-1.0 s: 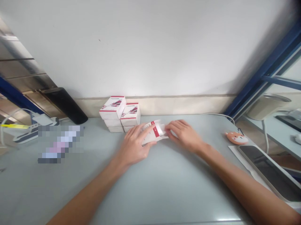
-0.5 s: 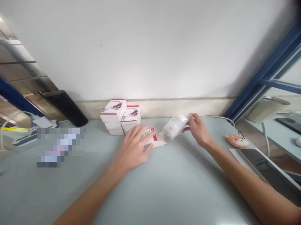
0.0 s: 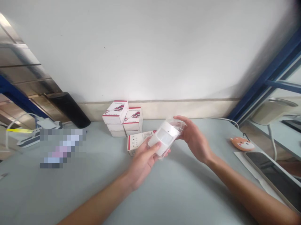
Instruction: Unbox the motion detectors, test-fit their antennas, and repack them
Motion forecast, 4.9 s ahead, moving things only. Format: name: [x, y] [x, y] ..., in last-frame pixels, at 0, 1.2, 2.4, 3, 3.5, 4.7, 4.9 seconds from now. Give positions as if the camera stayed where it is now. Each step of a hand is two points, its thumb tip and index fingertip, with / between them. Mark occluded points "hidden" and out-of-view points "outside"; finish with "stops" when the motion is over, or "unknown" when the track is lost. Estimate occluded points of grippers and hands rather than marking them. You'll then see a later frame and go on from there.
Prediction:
white motion detector: [164, 137] [163, 150] [161, 146] [168, 153] [169, 155] [164, 152] [161, 150]
clear plastic bag: [168, 133] [187, 129] stops
left hand: [161, 141]/[163, 136] [156, 141]/[167, 142] [156, 142]/[168, 140] [162, 145]/[174, 149] [163, 147]/[173, 149] [159, 146]/[166, 145] [157, 144]/[163, 142]
right hand: [185, 122]/[174, 121] [188, 122]/[190, 116] [173, 129]/[177, 138] [204, 108]/[207, 115] [218, 105]/[221, 111] [195, 113]/[199, 122] [175, 128]/[181, 136]

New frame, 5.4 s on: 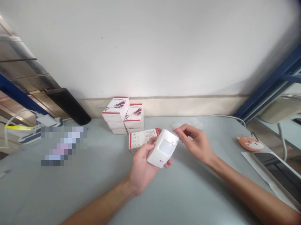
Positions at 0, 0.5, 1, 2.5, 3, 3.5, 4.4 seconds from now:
clear plastic bag: [187, 124] [187, 124] [187, 124] [181, 127] [181, 132] [182, 132] [180, 129]
left hand: [157, 144]/[165, 139] [157, 143]/[165, 140] [156, 142]/[164, 138] [159, 142]/[164, 138] [161, 144]/[166, 140] [161, 143]/[163, 136] [165, 148]/[166, 140]
right hand: [177, 130]/[178, 138] [176, 131]/[178, 140] [181, 129]/[177, 127] [179, 138]/[172, 124] [182, 139]/[171, 127] [180, 140]/[168, 131] [182, 134]/[173, 125]

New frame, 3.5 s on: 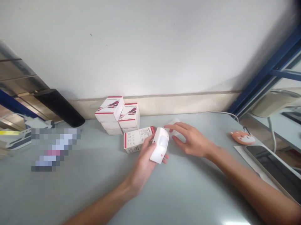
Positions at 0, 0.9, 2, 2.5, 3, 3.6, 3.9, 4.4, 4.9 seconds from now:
white motion detector: [159, 145] [163, 148] [163, 149] [163, 147] [159, 146] [158, 145] [155, 142] [156, 140] [165, 132]
clear plastic bag: [174, 129] [173, 126] [178, 114] [172, 105] [165, 112] [161, 104] [159, 104] [159, 106] [170, 111]
left hand: [156, 141]/[158, 134] [160, 146]/[161, 138] [164, 151]/[166, 135] [165, 156]/[165, 135] [161, 147]/[159, 140] [152, 138]/[155, 143] [148, 134]/[155, 135] [148, 134]/[153, 134] [158, 142]/[160, 132]
right hand: [175, 138]/[164, 129] [177, 132]/[168, 123] [175, 131]/[169, 125] [179, 135]/[173, 132] [170, 147]/[163, 141] [174, 136]/[170, 131] [168, 130]/[168, 125] [165, 132]/[159, 133] [169, 140]/[167, 134]

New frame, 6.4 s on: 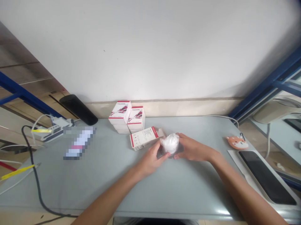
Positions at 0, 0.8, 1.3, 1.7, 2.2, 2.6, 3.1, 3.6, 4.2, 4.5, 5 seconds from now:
white and red product box: [144, 137] [144, 137] [144, 137] [144, 137] [144, 137] [144, 137] [144, 137] [144, 137] [144, 137] [150, 134] [155, 138]
white motion detector: [170, 144] [158, 136] [159, 136] [161, 132] [162, 138] [161, 144] [162, 137] [163, 137] [157, 147] [169, 128] [172, 127]
clear plastic bag: [170, 142] [159, 136] [160, 135] [162, 132] [163, 138] [162, 143] [162, 137] [163, 137] [157, 146] [169, 127] [173, 125]
left hand: [170, 152]/[168, 141] [157, 139]/[158, 135] [154, 136]/[154, 126] [161, 144]/[149, 126] [159, 146]/[154, 133] [158, 144]/[158, 134] [151, 138]/[164, 138] [153, 134]/[164, 139] unknown

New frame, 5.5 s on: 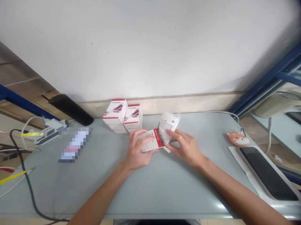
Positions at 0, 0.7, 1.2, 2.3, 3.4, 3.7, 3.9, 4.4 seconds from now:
white and red product box: [150, 141] [151, 140] [156, 144] [164, 147] [162, 144] [151, 134] [143, 110] [127, 110]
white motion detector: [168, 128] [165, 125] [157, 137] hidden hidden hidden hidden hidden
clear plastic bag: [169, 126] [166, 124] [158, 136] hidden hidden hidden hidden hidden
left hand: [156, 148]/[154, 139] [156, 147]/[150, 136] [157, 150]/[146, 130] [168, 161]/[155, 138] [159, 148]/[153, 133] [131, 135]/[129, 125] [103, 129]/[100, 122] [115, 123]/[101, 115]
right hand: [167, 144]/[166, 133] [175, 145]/[160, 133] [171, 146]/[163, 136] [162, 161]/[159, 147] [161, 158]/[163, 131] [150, 151]/[158, 126] [137, 128]/[148, 112] [132, 128]/[131, 114]

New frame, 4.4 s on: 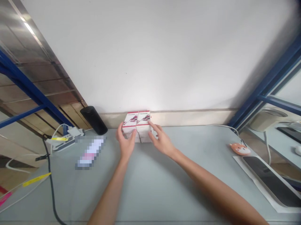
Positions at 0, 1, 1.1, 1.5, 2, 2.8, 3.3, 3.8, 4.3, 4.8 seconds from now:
white and red product box: [143, 120] [144, 120] [144, 120] [144, 121] [171, 121] [211, 118] stops
white and red product box: [130, 121] [130, 121] [130, 121] [130, 121] [157, 123] [197, 119] [197, 118] [198, 119] stops
stack of white and red boxes: [138, 135] [138, 135] [138, 135] [141, 133] [168, 135] [208, 130] [209, 132] [211, 138] [207, 135] [207, 135]
left hand: [135, 130]/[123, 123] [136, 128]/[129, 124] [136, 128]/[129, 124] [133, 131]/[128, 127] [159, 139]/[150, 129] [194, 134]/[188, 126] [193, 134]/[189, 125] [192, 138]/[190, 128] [192, 142]/[191, 128] [191, 143]/[190, 129]
right hand: [151, 134]/[149, 122] [261, 172]/[266, 163] [261, 174]/[266, 164] [213, 168]/[208, 159] [208, 160]/[203, 149] [211, 128]/[218, 119] [211, 128]/[218, 119] [205, 138]/[205, 125] [203, 135]/[203, 123] [206, 134]/[201, 127]

